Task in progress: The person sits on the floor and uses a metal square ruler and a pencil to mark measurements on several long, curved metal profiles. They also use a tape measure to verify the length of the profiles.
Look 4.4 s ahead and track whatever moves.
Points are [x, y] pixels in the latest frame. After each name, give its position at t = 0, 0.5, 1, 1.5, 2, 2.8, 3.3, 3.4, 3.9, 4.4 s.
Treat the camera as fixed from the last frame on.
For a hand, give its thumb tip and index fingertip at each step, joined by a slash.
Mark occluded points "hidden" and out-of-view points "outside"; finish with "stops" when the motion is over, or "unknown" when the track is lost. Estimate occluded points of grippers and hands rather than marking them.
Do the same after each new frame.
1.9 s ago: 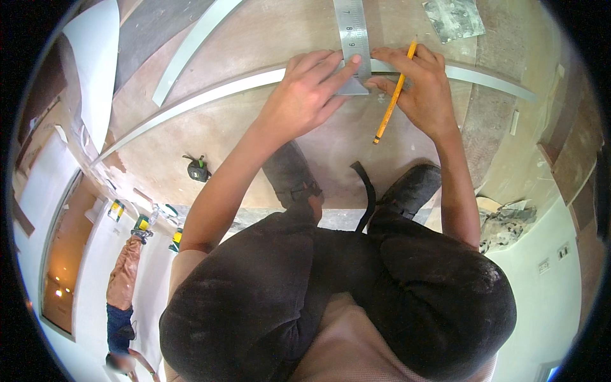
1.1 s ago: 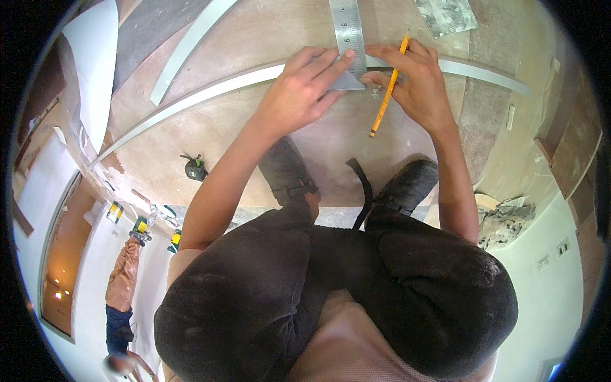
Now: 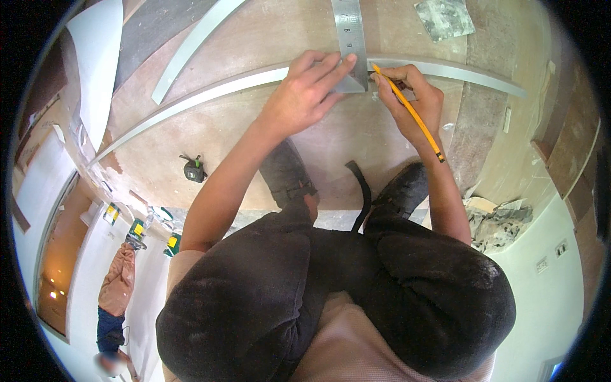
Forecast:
yellow pencil: [409, 110] [409, 107] [410, 109] [409, 111] [408, 112] [408, 113] [409, 116] [408, 113] [428, 123] [418, 103]
left hand: [337, 95]/[357, 57] [338, 96]/[356, 58] [335, 98]/[355, 62] [335, 99]/[355, 63] [335, 98]/[355, 63] [336, 100]/[355, 63] [335, 100]/[355, 64] [335, 99]/[355, 63] [334, 97]/[353, 62] [333, 98]/[342, 63]

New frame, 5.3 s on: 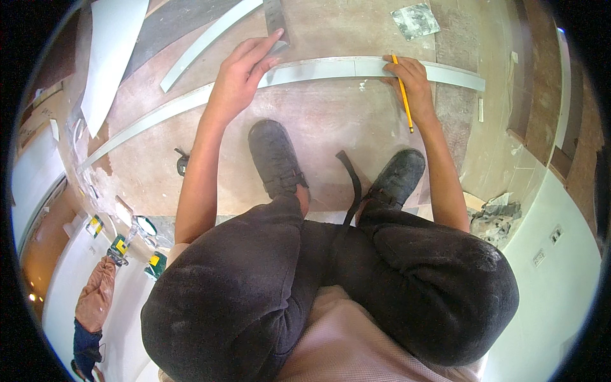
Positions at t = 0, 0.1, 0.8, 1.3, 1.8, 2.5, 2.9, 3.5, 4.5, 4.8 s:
metal square ruler: [275, 21] [277, 24] [284, 35] [306, 48] [297, 46] [287, 55] [290, 57] [331, 74] [345, 108] [347, 107]
yellow pencil: [403, 93] [405, 92] [408, 89] [406, 94] [396, 99] [397, 126] [406, 124] [409, 112] [373, 154] [373, 154]
long aluminium channel profile: [273, 74] [276, 74] [294, 71] [243, 88] [238, 95] [298, 98] [304, 97] [271, 100] [265, 94] [265, 94]
left hand: [274, 62]/[282, 31] [277, 65]/[286, 36] [281, 74]/[287, 49] [301, 90]/[306, 72] [297, 89]/[298, 73] [293, 99]/[291, 83] [295, 101]/[293, 85] [320, 125]/[329, 105] [333, 86]/[339, 73] [329, 89]/[341, 73]
right hand: [386, 80]/[387, 67] [386, 80]/[388, 65] [384, 76]/[387, 55] [385, 82]/[388, 62] [384, 87]/[383, 68] [388, 111]/[386, 104] [386, 106]/[391, 92] [389, 102]/[393, 81] [352, 135]/[357, 122] [355, 138]/[359, 120]

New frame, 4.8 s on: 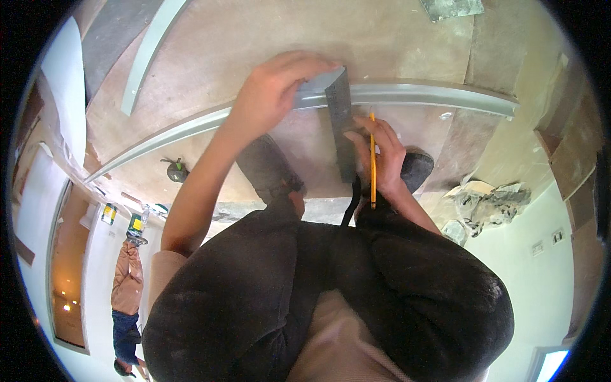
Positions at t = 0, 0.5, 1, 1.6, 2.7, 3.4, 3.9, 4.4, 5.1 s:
yellow pencil: [373, 159] [376, 155] [377, 155] [375, 144] [386, 139] [387, 137] [385, 137] [399, 138] [395, 135]
left hand: [315, 86]/[331, 63] [320, 98]/[338, 63] [321, 93]/[341, 60] [322, 91]/[340, 59] [323, 92]/[339, 58] [324, 92]/[340, 58] [328, 95]/[339, 59] [332, 99]/[338, 61] [333, 100]/[341, 63]
right hand: [352, 136]/[358, 117] [353, 131]/[360, 110] [356, 126]/[364, 109] [352, 120]/[356, 108] [352, 119]/[362, 109] [352, 118]/[363, 108] [354, 117]/[363, 106] [371, 107]/[372, 87] [368, 104]/[371, 91]

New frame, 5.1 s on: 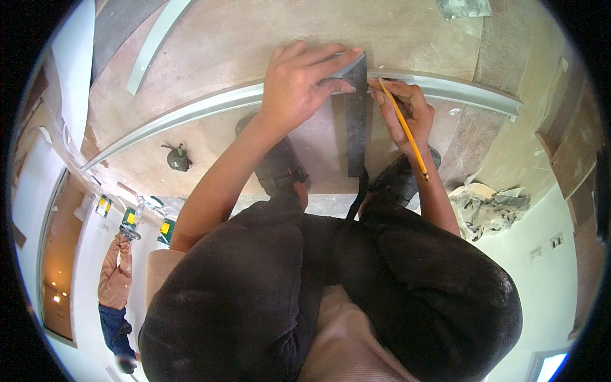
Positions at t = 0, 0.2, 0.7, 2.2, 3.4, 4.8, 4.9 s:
right hand: [380, 96]/[383, 84] [376, 96]/[380, 84] [372, 91]/[376, 81] [374, 89]/[378, 80] [375, 91]/[378, 82] [382, 105]/[385, 97] [375, 104]/[378, 95]

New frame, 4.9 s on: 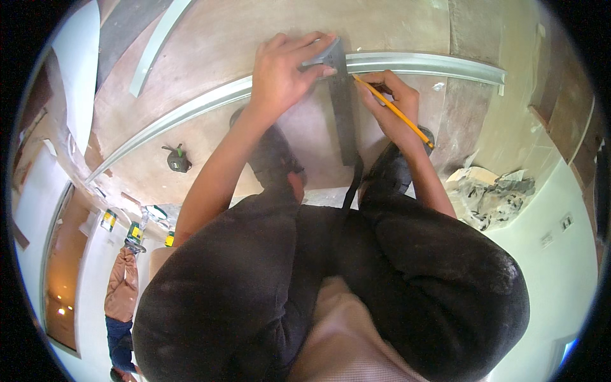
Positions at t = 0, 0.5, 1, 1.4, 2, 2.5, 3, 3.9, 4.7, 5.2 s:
metal square ruler: [342, 92] [341, 96] [341, 96] [341, 97] [342, 96] [341, 97] [334, 101] [307, 151] [290, 163] [290, 163]
yellow pencil: [395, 109] [389, 106] [389, 106] [392, 105] [396, 107] [392, 102] [416, 99] [408, 103] [436, 93] hidden
long aluminium channel profile: [243, 88] [243, 88] [243, 88] [243, 88] [243, 88] [243, 88] [236, 97] [261, 101] [248, 81] [70, 188]
left hand: [329, 72]/[333, 37] [328, 71]/[333, 35] [328, 71]/[333, 36] [328, 71]/[334, 36] [329, 69]/[333, 35] [329, 70]/[333, 34] [325, 78]/[326, 40] [296, 144]/[288, 120] [278, 95]/[265, 65] [103, 139]/[56, 150]
right hand: [359, 87]/[361, 79] [353, 85]/[358, 77] [354, 85]/[358, 78] [355, 85]/[360, 79] [358, 87]/[362, 81] [354, 83]/[358, 76] [391, 72]/[395, 50] [403, 86]/[398, 72] [427, 64]/[423, 46] unknown

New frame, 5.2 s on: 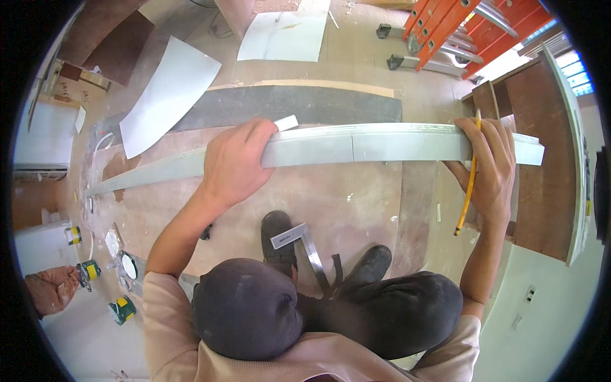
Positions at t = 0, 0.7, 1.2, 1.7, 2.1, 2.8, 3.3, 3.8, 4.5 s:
yellow pencil: [472, 176] [465, 210] [475, 210] [464, 201] [466, 196] [459, 195] [434, 196] [411, 197] [399, 203]
long aluminium channel profile: [282, 150] [278, 187] [288, 178] [288, 172] [288, 176] [292, 180] [302, 184] [305, 184] [301, 187]
left hand: [271, 155]/[270, 135] [255, 193]/[264, 168] [263, 176]/[268, 160] [279, 177]/[283, 158] [292, 187]/[297, 170] [296, 190]/[302, 176] [303, 193]/[309, 180] [307, 196]/[309, 176] [302, 242]/[302, 224]
right hand: [445, 156]/[462, 125] [454, 158]/[472, 171] [454, 178]/[467, 146] [444, 179]/[448, 145] [435, 179]/[439, 159] [427, 182]/[430, 168] [409, 186]/[411, 176] [399, 189]/[400, 171] [390, 189]/[392, 173]

